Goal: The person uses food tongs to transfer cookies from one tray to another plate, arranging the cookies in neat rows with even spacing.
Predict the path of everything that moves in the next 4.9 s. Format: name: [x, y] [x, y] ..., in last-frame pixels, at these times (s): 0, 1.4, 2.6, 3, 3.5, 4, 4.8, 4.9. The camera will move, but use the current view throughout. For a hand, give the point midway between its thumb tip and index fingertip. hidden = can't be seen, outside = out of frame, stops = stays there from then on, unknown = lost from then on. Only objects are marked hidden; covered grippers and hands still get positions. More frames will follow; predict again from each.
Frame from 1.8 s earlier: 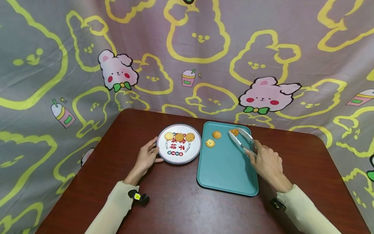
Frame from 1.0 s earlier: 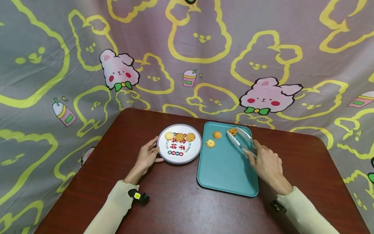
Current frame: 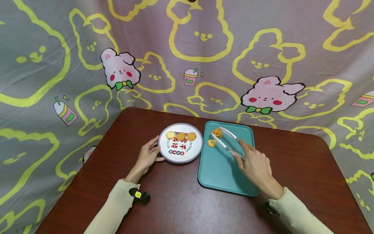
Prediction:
metal food tongs: [228, 142] [189, 153] [182, 150] [181, 149] [181, 148] [187, 145] [209, 144] [213, 145]
golden-brown ring-patterned cookie: [217, 133] [175, 146] [168, 143] stops
right hand: [236, 147] [196, 155] [187, 151] [185, 150] [185, 150] [193, 148] [217, 148] [219, 149]

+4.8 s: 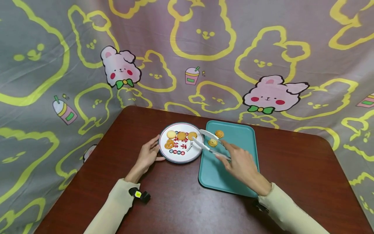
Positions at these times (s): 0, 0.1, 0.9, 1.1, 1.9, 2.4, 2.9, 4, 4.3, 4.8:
metal food tongs: [210, 144] [214, 145] [224, 147] [225, 148] [225, 150] [226, 151] [227, 150] [216, 148] [208, 150] [197, 151]
pale yellow swirl cookie: [213, 142] [213, 142] [213, 142] [213, 142] [213, 142] [213, 143] [214, 142] [203, 142] [195, 144] [185, 146]
right hand: [218, 148] [220, 149] [232, 152] [232, 153] [233, 155] [233, 155] [234, 155] [223, 154] [215, 155] [205, 155]

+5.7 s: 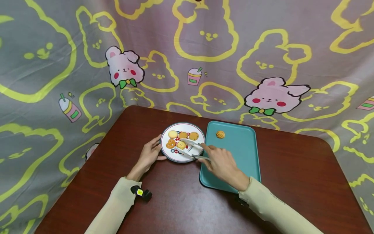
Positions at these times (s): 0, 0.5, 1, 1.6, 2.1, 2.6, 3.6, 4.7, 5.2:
metal food tongs: [193, 150] [193, 149] [200, 146] [212, 143] [222, 141] [229, 141] [233, 141] stops
right hand: [199, 152] [199, 152] [205, 149] [218, 147] [228, 145] [235, 145] [240, 146] stops

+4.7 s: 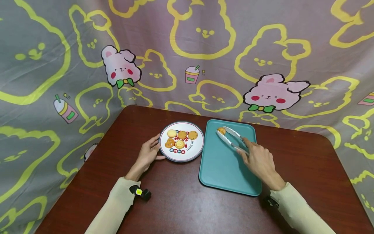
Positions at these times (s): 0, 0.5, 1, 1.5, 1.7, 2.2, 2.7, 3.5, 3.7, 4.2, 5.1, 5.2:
metal food tongs: [233, 140] [232, 140] [226, 142] [221, 143] [218, 145] [209, 149] [204, 148] [202, 148] [202, 147] [204, 148] [228, 149] [231, 149]
golden-brown ridged swirl cookie: [221, 131] [221, 131] [215, 132] [208, 133] [204, 137] [195, 143] [191, 144] stops
right hand: [240, 144] [239, 144] [234, 146] [228, 148] [225, 150] [216, 153] [212, 152] [209, 151] [210, 151] [211, 152] [235, 155] [239, 155]

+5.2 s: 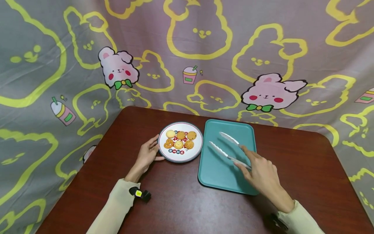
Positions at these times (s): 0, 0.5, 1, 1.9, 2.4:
metal food tongs: [230, 149] [247, 149] [266, 151] [282, 158] [283, 158]
right hand: [238, 155] [257, 156] [275, 157] [289, 163] [290, 163]

